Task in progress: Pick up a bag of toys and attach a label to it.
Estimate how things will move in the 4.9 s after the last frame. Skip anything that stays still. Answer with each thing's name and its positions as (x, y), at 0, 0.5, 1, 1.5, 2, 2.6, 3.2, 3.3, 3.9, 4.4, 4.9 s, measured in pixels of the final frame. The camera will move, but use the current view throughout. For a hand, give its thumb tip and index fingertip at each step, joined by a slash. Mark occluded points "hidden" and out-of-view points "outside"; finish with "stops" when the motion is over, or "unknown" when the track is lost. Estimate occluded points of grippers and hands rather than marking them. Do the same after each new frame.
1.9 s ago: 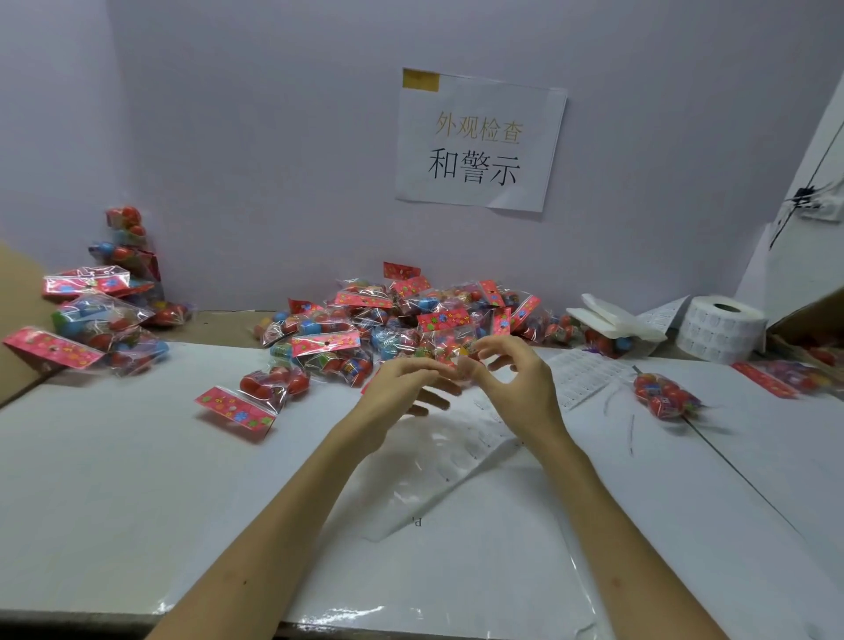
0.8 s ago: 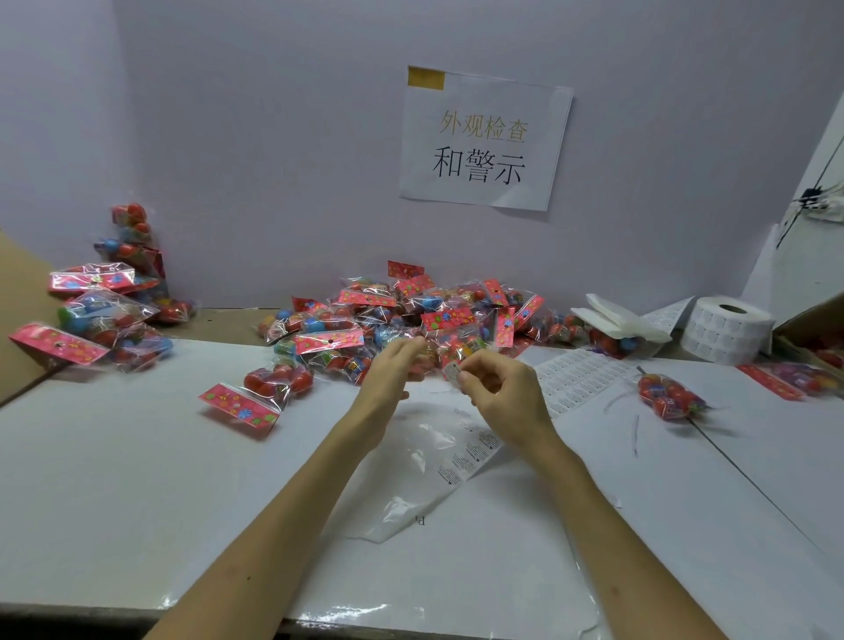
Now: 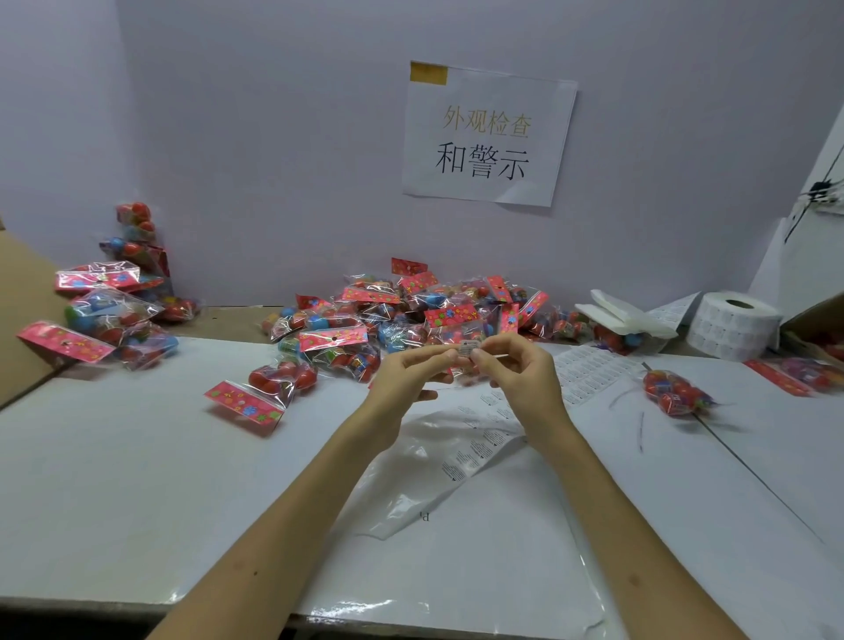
small white label: (466, 351) (462, 377) (463, 345) (476, 344) (515, 325) (521, 323) (522, 327) (522, 328) (533, 328) (518, 317) (499, 320)
clear toy bag with red header: (459, 330) (459, 330) (459, 330) (459, 330) (459, 330) (459, 330) (478, 342) (477, 342) (466, 308) (481, 310) (427, 321)
left hand: (454, 348)/(459, 345) (463, 375)/(460, 370) (459, 351)/(459, 338) (453, 371)/(429, 341) (442, 370)/(438, 378) (453, 364)/(452, 374) (473, 357)/(451, 384) (483, 358)/(458, 385) (452, 350)/(445, 350) (473, 347)/(467, 348) (435, 333)/(445, 340)
right hand: (473, 351)/(476, 349) (465, 378)/(472, 380) (479, 347)/(476, 344) (475, 342)/(481, 348) (521, 340)/(522, 331) (518, 342)/(526, 329) (521, 345)/(526, 333) (521, 345)/(525, 334) (515, 337)/(529, 331) (497, 340)/(516, 322) (515, 335)/(500, 328)

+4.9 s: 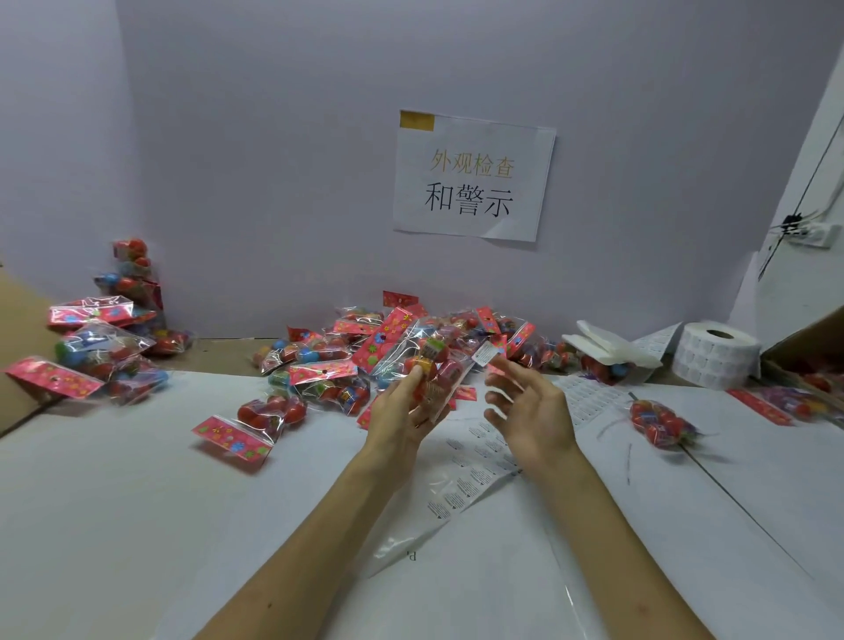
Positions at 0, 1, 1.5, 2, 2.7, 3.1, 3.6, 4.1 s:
small white label: (485, 354) (458, 368) (445, 369) (455, 379) (463, 392) (464, 393) (457, 384) hidden
clear toy bag with red header: (411, 359) (415, 358) (402, 366) (420, 352) (437, 361) (440, 363) (436, 359) (434, 358)
left hand: (423, 367)/(433, 373) (425, 365)/(433, 373) (420, 373)/(426, 380) (421, 366)/(437, 376) (453, 385)/(432, 371) (462, 387)/(436, 368) (458, 393)/(426, 368) (453, 384)/(438, 372)
right hand: (501, 368)/(486, 362) (478, 376)/(459, 375) (451, 407)/(452, 365) (475, 373)/(466, 369) (472, 380)/(457, 395) (472, 380)/(459, 396) (464, 383)/(451, 393) (458, 386)/(450, 379)

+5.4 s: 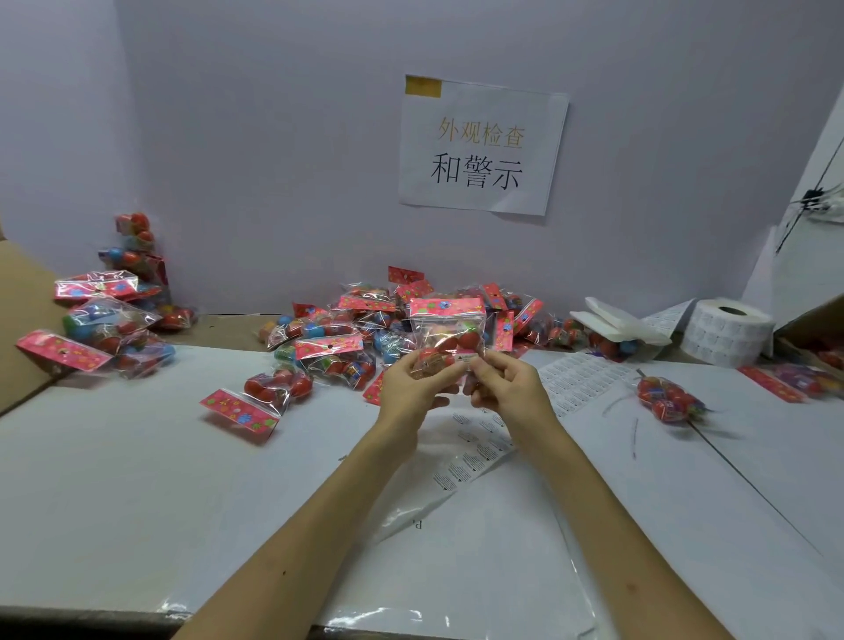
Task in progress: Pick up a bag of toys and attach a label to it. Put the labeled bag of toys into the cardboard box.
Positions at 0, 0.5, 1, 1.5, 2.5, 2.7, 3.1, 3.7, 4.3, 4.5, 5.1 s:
small white label: hidden hidden (475, 390) (461, 382) (484, 408) (498, 412) (478, 398) hidden hidden hidden hidden
clear toy bag with red header: (446, 339) (461, 337) (459, 351) (445, 347) (479, 360) (505, 369) (510, 382) hidden hidden hidden hidden
clear toy bag with red header: hidden hidden hidden hidden hidden hidden (423, 347) (423, 347) (423, 347) (407, 355) (500, 361)
left hand: (466, 362)/(455, 359) (473, 369)/(463, 357) (465, 363)/(462, 360) (455, 359)/(452, 356) (477, 407)/(475, 372) (499, 408)/(491, 375) (477, 374)/(471, 354) (456, 366)/(466, 365) (457, 419)/(458, 402) (459, 422)/(463, 413) (451, 399)/(446, 379)
right hand: (471, 360)/(460, 366) (474, 352)/(469, 358) (470, 362)/(468, 364) (458, 363)/(451, 361) (499, 344)/(492, 344) (518, 352)/(520, 346) (521, 368)/(517, 369) (694, 338)/(681, 333) (436, 359)/(465, 348) (424, 364)/(441, 361) (525, 350)/(531, 323)

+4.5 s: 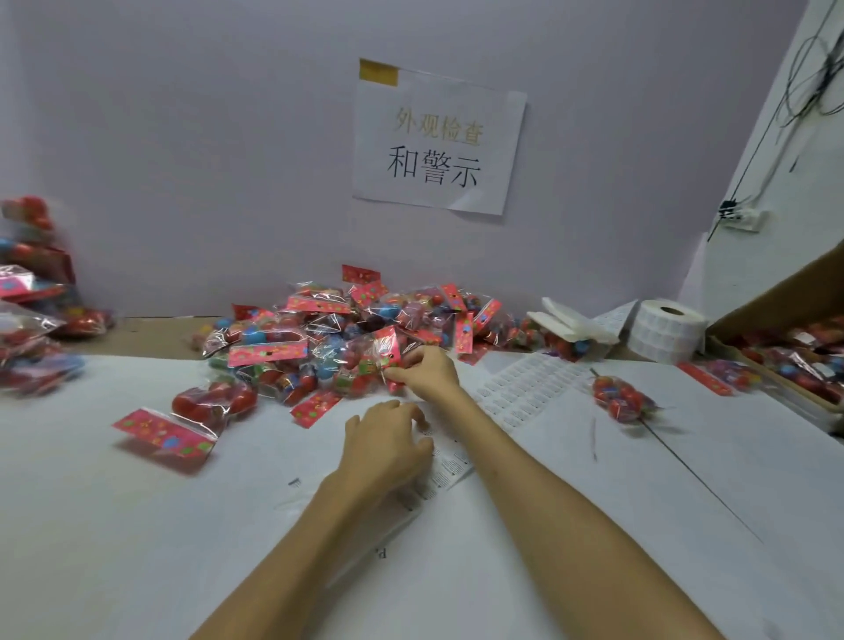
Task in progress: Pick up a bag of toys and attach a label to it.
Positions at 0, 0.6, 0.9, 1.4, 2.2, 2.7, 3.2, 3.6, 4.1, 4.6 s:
clear toy bag with red header: (365, 362) (465, 366) (463, 361) (467, 363) (468, 368) (458, 359) (453, 365) (450, 356) (385, 356) (348, 374)
long strip of label backing paper: (446, 451) (446, 451) (446, 451) (446, 451) (446, 451) (446, 451) (446, 451) (446, 451) (446, 451) (436, 468)
left hand: (423, 432)/(426, 421) (414, 408)/(408, 386) (436, 387)/(408, 380) (428, 391)/(420, 370) (439, 391)/(434, 377) (424, 368)/(421, 365) (440, 399)/(433, 376) (436, 398)/(433, 376) (386, 361)/(349, 357) (377, 383)/(351, 345)
right hand: (383, 370)/(401, 366) (489, 354)/(495, 326) (497, 352)/(510, 329) (480, 352)/(496, 337) (468, 366)/(472, 359) (465, 360)/(459, 366) (456, 366)/(458, 371) (453, 372)/(459, 361) (443, 386)/(442, 374) (424, 445)/(426, 418)

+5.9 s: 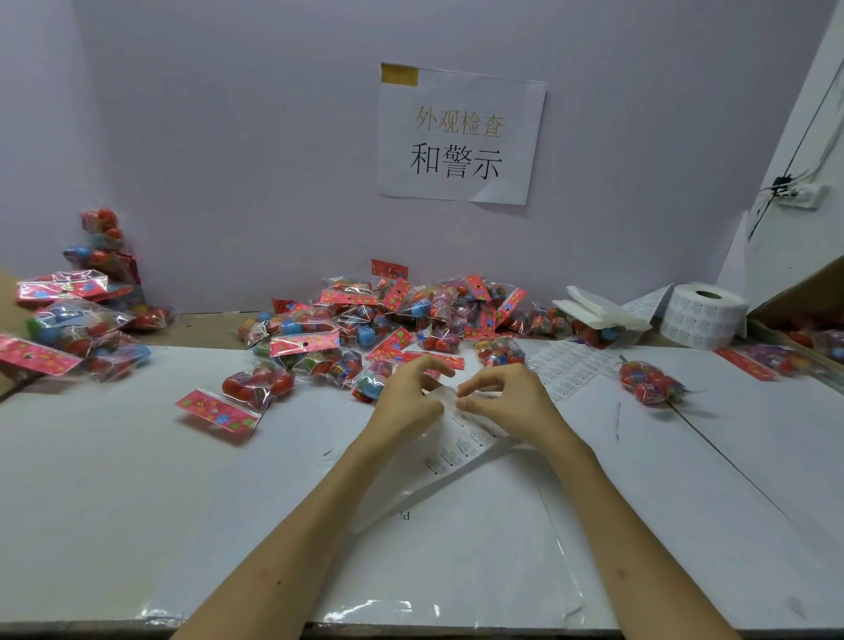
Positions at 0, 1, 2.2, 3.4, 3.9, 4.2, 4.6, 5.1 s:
clear toy bag with red header: (384, 368) (384, 368) (391, 361) (414, 325) (401, 319) (400, 320) (397, 324) (393, 329)
small white label: hidden (469, 374) (465, 356) (467, 331) (447, 335) (447, 335) (440, 341) (438, 341)
long strip of label backing paper: (464, 433) (480, 459) stops
left hand: (437, 404)/(454, 372) (449, 393)/(470, 381) (419, 379)/(413, 358) (426, 347)/(424, 348) stops
right hand: (453, 404)/(459, 398) (471, 367)/(472, 367) (469, 364)/(471, 366) (483, 345)/(470, 342) (469, 349)/(449, 346) (467, 350)/(445, 346) (462, 349)/(441, 346) (461, 353)/(438, 347)

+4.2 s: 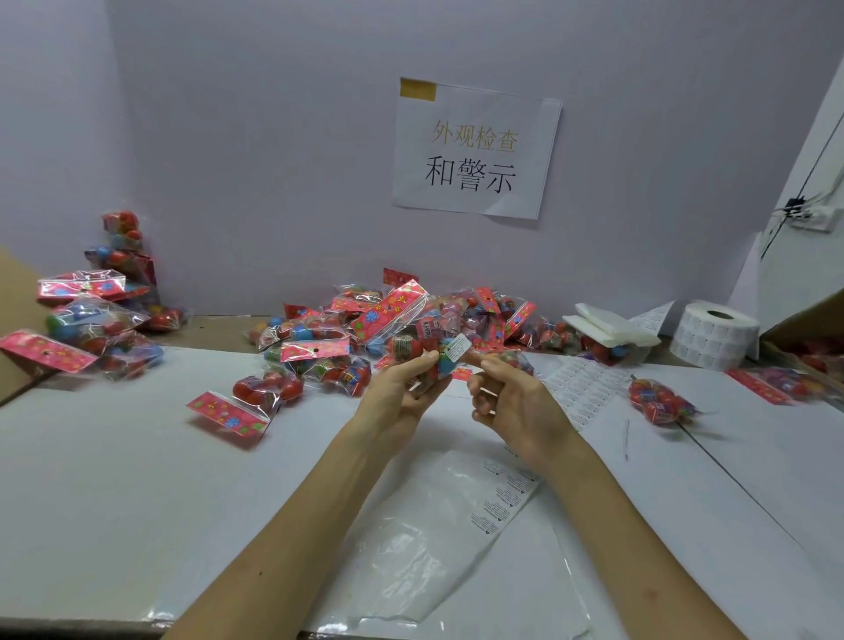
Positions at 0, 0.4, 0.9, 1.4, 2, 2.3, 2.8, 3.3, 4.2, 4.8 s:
clear toy bag with red header: (411, 330) (409, 334) (404, 338) (395, 348) (429, 333) (438, 336) stops
small white label: (458, 347) (451, 353) (449, 352) (442, 356) (460, 361) (466, 368) (467, 365) (466, 364) (464, 364) (464, 372)
left hand: (439, 357)/(438, 355) (436, 356)/(435, 355) (435, 356)/(433, 355) (432, 359)/(427, 358) (444, 352)/(443, 348) (455, 357)/(449, 353) (471, 369)/(454, 353) (462, 362)/(449, 352) (468, 374)/(456, 360) (459, 367)/(448, 362)
right hand: (477, 362)/(456, 357) (473, 362)/(452, 357) (471, 365)/(448, 358) (452, 395)/(450, 352) (492, 355)/(467, 354) (477, 359)/(468, 357) (475, 363)/(470, 359) (469, 364)/(466, 368) (471, 367)/(467, 363) (474, 377)/(468, 362)

